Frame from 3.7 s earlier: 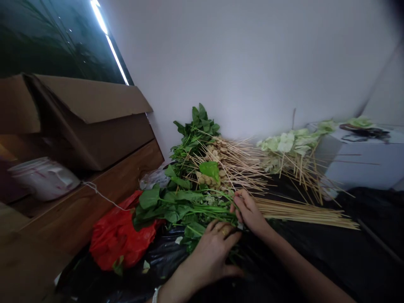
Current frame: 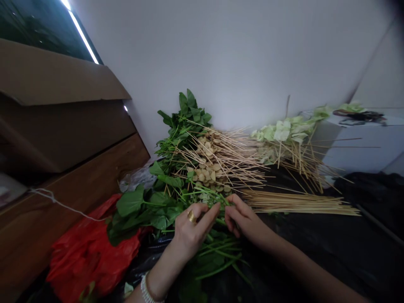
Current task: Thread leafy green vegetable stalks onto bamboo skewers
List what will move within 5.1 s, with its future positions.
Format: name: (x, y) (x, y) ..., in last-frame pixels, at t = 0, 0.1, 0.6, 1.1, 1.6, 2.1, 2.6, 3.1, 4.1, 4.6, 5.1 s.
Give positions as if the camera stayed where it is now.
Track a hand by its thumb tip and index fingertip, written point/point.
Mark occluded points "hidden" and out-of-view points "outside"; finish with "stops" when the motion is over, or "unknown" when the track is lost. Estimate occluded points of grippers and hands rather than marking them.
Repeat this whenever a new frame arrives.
bunch of leafy green stalks: (211, 197) (211, 200) (212, 202) (217, 184) (212, 183) (216, 206) (214, 207) (198, 200) (203, 205) (189, 209) (188, 211)
left hand: (211, 215)/(217, 206) (213, 214)/(218, 207) (218, 218)/(216, 221) (198, 203)/(199, 216) (193, 201)/(192, 201) (207, 213)/(214, 200) (211, 217)/(217, 212) (175, 194)/(181, 198) (202, 206)/(204, 198) (152, 181)/(161, 188) (158, 187)/(160, 187)
right hand: (223, 207)/(224, 210) (221, 211)/(222, 213) (220, 213)/(221, 216) (226, 205)/(226, 216) (226, 202)/(227, 212) (221, 215)/(219, 218) (222, 217)/(219, 222) (231, 200)/(225, 204) (221, 218)/(211, 209) (223, 212)/(220, 216) (228, 214)/(225, 212)

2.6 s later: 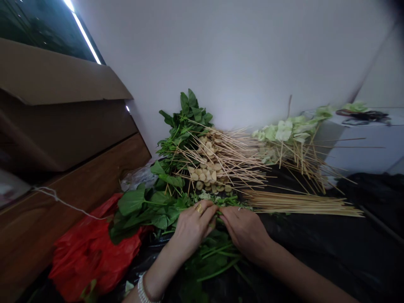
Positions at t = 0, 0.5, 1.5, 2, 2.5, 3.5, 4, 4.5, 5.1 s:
bunch of leafy green stalks: (215, 206) (199, 199) (204, 204) (190, 208) (189, 210) (188, 182) (189, 186) (186, 189) (186, 193)
handful of short green stem pieces: hidden hidden hidden hidden hidden (183, 231) (189, 210) (194, 210) (178, 210)
left hand: (212, 216)/(217, 211) (176, 193)/(182, 196) (203, 205)/(205, 197) (154, 180)/(162, 187) (159, 186)/(161, 185) (195, 254)/(202, 252) (194, 204)/(200, 191) (196, 207)/(200, 206) (188, 201)/(193, 204)
right hand: (222, 216)/(220, 221) (232, 199)/(226, 203) (222, 217)/(212, 208) (224, 212)/(221, 215) (229, 214)/(225, 211) (237, 191)/(235, 186) (236, 193)/(233, 188) (233, 196)/(229, 190) (231, 201)/(227, 192)

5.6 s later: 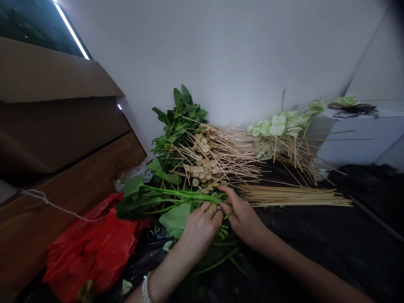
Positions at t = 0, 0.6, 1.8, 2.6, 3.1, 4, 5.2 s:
bunch of leafy green stalks: (177, 194) (173, 195) (173, 195) (175, 196) (169, 195) (186, 183) (185, 190)
handful of short green stem pieces: (221, 231) (221, 236) (213, 229) (217, 223) (189, 210) (162, 198) (154, 192)
left hand: (219, 216)/(222, 218) (220, 236)/(221, 235) (221, 224)/(219, 231) (215, 225)/(218, 220) (201, 208)/(202, 220) (175, 191)/(179, 188) (162, 189)/(167, 193)
right hand: (224, 204)/(218, 189) (215, 208)/(209, 212) (216, 208)/(206, 206) (218, 207)/(208, 202) (217, 206)/(206, 203) (239, 181)/(231, 179) (228, 191)/(224, 193)

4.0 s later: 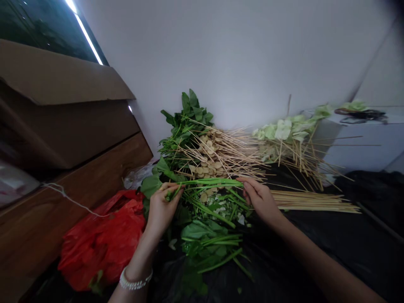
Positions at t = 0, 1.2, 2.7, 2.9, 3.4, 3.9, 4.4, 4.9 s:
bunch of leafy green stalks: (193, 183) (191, 189) (189, 191) (189, 191) (195, 192) (196, 173) stops
handful of short green stem pieces: (169, 196) (161, 190) (209, 218) (205, 215) (176, 199) (197, 217) (180, 200) (179, 199)
left hand: (182, 190)/(185, 187) (169, 187)/(174, 191) (209, 212)/(213, 218) (210, 210)/(213, 219) (179, 195)/(183, 200) (192, 212)/(200, 207) (174, 203)/(182, 193) (180, 198)/(181, 198)
right hand: (244, 183)/(236, 180) (233, 191)/(228, 194) (218, 213)/(212, 197) (219, 214)/(211, 198) (225, 207)/(222, 208) (243, 182)/(247, 191) stops

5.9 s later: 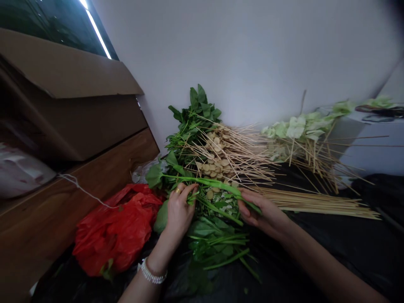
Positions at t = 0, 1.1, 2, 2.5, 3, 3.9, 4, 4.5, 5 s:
bunch of leafy green stalks: (199, 180) (202, 190) (214, 146) (206, 158) (199, 192) (205, 173) (204, 173) (201, 179) (201, 183)
handful of short green stem pieces: (191, 199) (197, 203) (189, 200) (180, 201) (180, 206) (192, 204) (189, 201) (186, 206) (214, 224)
left hand: (195, 191)/(198, 186) (202, 199)/(206, 205) (195, 195)/(195, 200) (187, 190)/(190, 186) (186, 190)/(187, 181) (194, 197)/(197, 193) (189, 194)/(193, 193) (191, 194)/(196, 194) (221, 211)/(222, 204)
right hand: (239, 194)/(234, 196) (235, 219)/(223, 210) (244, 188)/(237, 184) (240, 198)/(236, 180) (234, 213)/(224, 196) (238, 203)/(232, 185) (237, 204)/(230, 187) (236, 206)/(225, 191) (231, 212)/(220, 195)

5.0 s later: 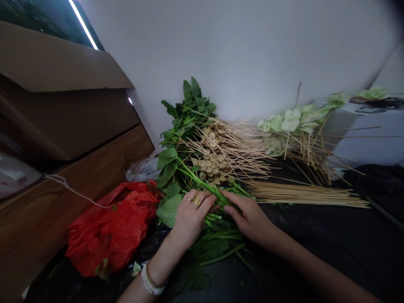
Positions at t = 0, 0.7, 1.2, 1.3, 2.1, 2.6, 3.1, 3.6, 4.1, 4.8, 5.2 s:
bunch of leafy green stalks: (196, 179) (196, 181) (192, 181) (191, 181) (205, 163) (199, 177) (201, 175) (200, 170) (196, 182) (197, 187) (200, 180)
handful of short green stem pieces: (210, 220) (211, 219) (210, 220) (209, 220) (183, 200) (176, 197) (184, 199) (147, 187) (191, 210) (196, 208) (168, 194)
left hand: (217, 206)/(217, 200) (214, 207)/(215, 212) (214, 205)/(215, 210) (214, 205)/(215, 210) (189, 191)/(190, 195) (179, 185)/(181, 179) (181, 192)/(188, 185) (158, 183)/(164, 185) (198, 195)/(197, 187) (197, 198)/(200, 197) (171, 185)/(176, 187)
right hand: (226, 207)/(216, 191) (224, 211)/(211, 193) (221, 209)/(211, 200) (220, 209)/(211, 201) (243, 182)/(235, 185) (236, 193)/(229, 198) (240, 188)/(232, 193) (239, 188)/(232, 195) (227, 202)/(222, 208) (222, 212)/(212, 207) (232, 203)/(225, 190)

